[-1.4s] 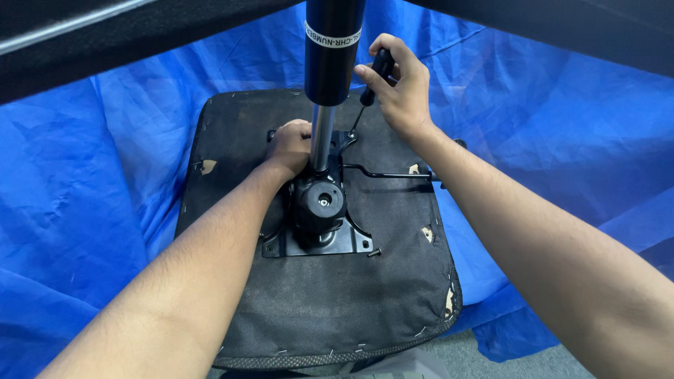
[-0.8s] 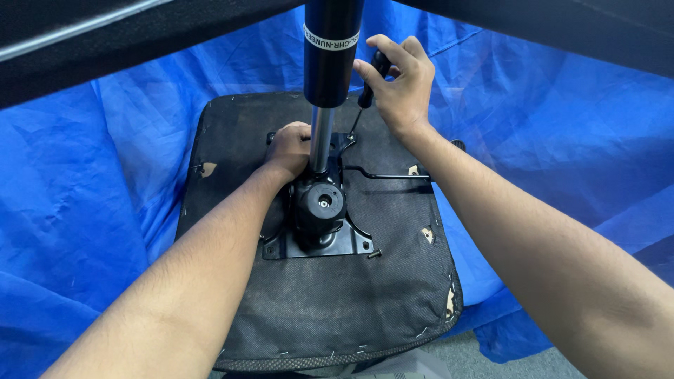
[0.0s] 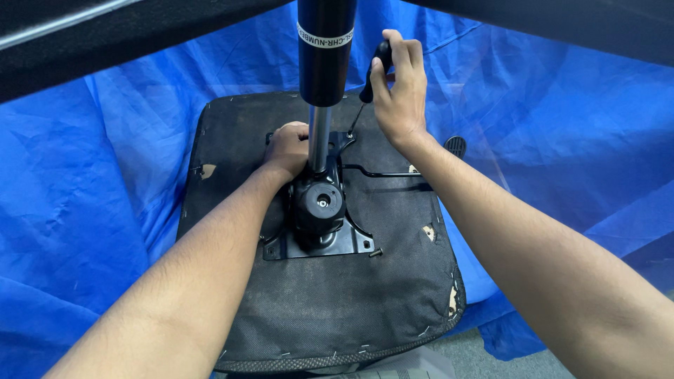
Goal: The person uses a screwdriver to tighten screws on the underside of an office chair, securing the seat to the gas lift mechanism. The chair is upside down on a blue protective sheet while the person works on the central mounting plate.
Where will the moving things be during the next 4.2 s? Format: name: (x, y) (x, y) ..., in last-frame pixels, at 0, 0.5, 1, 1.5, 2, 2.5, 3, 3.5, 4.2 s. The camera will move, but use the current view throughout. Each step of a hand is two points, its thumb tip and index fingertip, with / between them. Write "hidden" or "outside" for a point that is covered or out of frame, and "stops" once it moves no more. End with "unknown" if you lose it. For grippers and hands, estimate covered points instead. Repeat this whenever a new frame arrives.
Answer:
right hand: (377, 60)/(384, 30) (361, 54)/(373, 48) (362, 58)/(384, 43) (360, 60)/(376, 44) (347, 63)/(380, 44) (364, 60)/(368, 34) (349, 62)/(362, 33) (350, 59)/(359, 41) (375, 59)/(378, 33)

